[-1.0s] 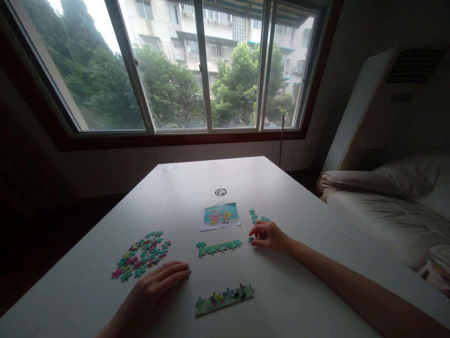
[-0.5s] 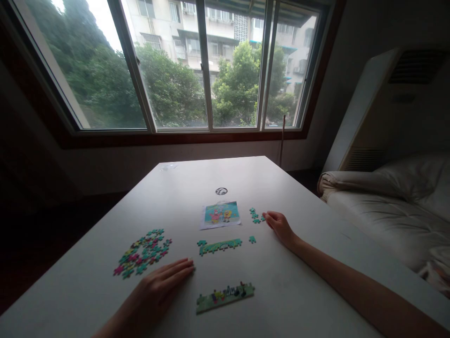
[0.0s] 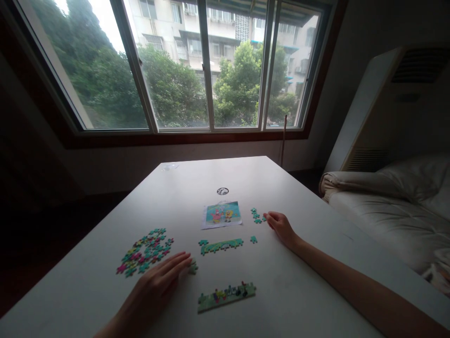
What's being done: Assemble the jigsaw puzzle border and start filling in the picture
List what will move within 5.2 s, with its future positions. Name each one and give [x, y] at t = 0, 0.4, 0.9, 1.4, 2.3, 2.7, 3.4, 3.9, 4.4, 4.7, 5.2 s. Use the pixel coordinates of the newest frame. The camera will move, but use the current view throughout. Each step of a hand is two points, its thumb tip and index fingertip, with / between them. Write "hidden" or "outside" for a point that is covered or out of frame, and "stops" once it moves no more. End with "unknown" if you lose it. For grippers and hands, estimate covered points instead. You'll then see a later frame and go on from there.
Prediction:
green corner puzzle piece: [193, 269] [193, 269] [193, 270] [186, 296] [185, 308] stops
green corner puzzle piece: hidden [184, 267] [184, 267] [184, 267] [182, 267] [182, 271] [183, 272] [183, 273] [184, 275] [190, 283] [193, 288]
left hand: [177, 273]/[191, 262] [181, 272]/[183, 270] [185, 277]/[195, 268] [180, 294]/[182, 298] [179, 279]/[184, 260] [178, 275]/[188, 266] [174, 276]/[181, 277] [177, 275]/[185, 276] [177, 277]/[183, 279] [182, 291]/[188, 294] [181, 305]/[185, 302]

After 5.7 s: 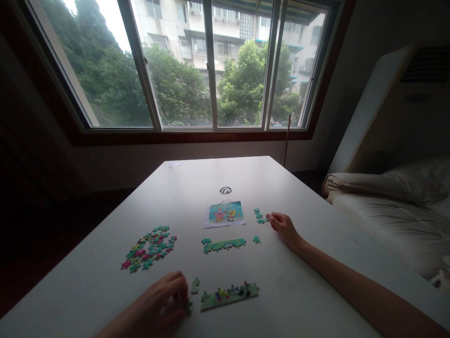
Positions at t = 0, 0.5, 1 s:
green corner puzzle piece: [188, 307] [197, 285] hidden
left hand: [171, 309]/[180, 308] [197, 284]/[200, 277] [235, 293]/[227, 293]
right hand: [267, 215]/[276, 227] [256, 233]/[265, 244] [241, 288]/[244, 286]

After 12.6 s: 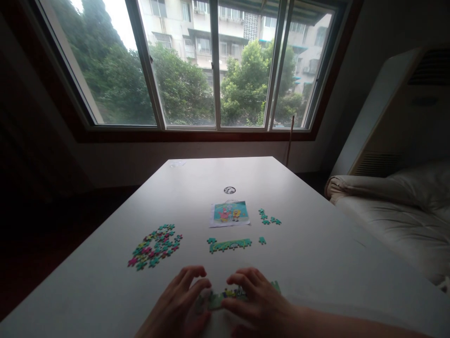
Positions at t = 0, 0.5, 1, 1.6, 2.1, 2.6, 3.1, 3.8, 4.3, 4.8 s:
light green edge puzzle piece: [214, 302] [214, 303] [213, 303] [209, 302] [227, 287] [250, 279] [262, 288] [263, 289] stops
left hand: [198, 306]/[211, 291] [199, 306]/[213, 294] [205, 307]/[212, 298] [201, 305]/[207, 304] [224, 283]/[221, 283] [245, 283]/[248, 279] [258, 318]/[269, 313] [256, 320]/[268, 313] [260, 320]/[265, 309] [263, 320]/[266, 306]
right hand: [228, 337]/[225, 305] [231, 337]/[223, 308] outside/[223, 309] [231, 337]/[223, 309] [239, 287]/[238, 284] [253, 286]/[253, 278] [265, 286]/[263, 280] [265, 286]/[260, 282] [285, 295]/[278, 278] [283, 293]/[277, 287]

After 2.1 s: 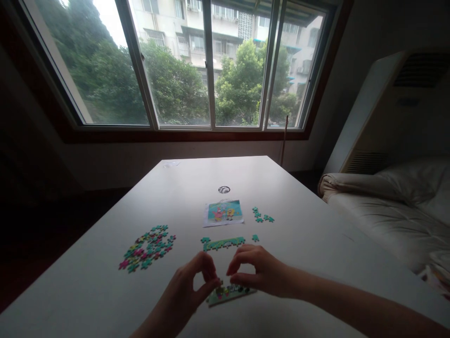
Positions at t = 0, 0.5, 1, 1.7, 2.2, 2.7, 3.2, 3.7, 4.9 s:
light green edge puzzle piece: [219, 284] [242, 276] [254, 283] [256, 285] stops
left hand: [217, 280]/[214, 280] [237, 279]/[240, 275] [250, 313]/[261, 307] [247, 314]/[260, 307] [252, 314]/[257, 303] [254, 314]/[258, 301] [256, 315]/[259, 301] [255, 315]/[259, 302] [253, 320]/[259, 316]
right hand: [230, 283]/[230, 280] [245, 282]/[245, 274] [257, 281]/[255, 276] [258, 281]/[253, 278] [276, 289]/[270, 273] [274, 288]/[269, 282] [272, 285]/[269, 282] [271, 285]/[270, 282] [267, 265]/[270, 271]

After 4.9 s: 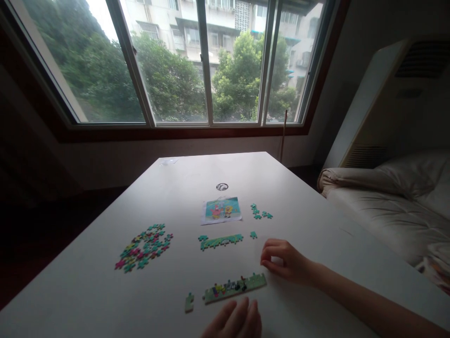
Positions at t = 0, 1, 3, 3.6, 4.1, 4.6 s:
green corner puzzle piece: [262, 280] [262, 280] [259, 277] [254, 272] [261, 269] [261, 269]
green corner puzzle piece: [189, 303] [199, 299] [204, 293] [204, 286] stops
assembled green puzzle strip with colorful figures: [229, 289] [229, 289] [228, 286] [227, 280] stops
light green edge puzzle piece: [255, 282] [255, 282] [253, 279] [249, 274] [254, 271] [254, 271]
left hand: [249, 318]/[255, 314] [190, 305]/[195, 295] [203, 326]/[216, 317] [201, 323]/[216, 309] unknown
right hand: [264, 263]/[267, 268] [260, 264]/[262, 269] [263, 285]/[257, 280] [261, 277]/[257, 277] [272, 227]/[279, 244] [263, 241]/[266, 258]

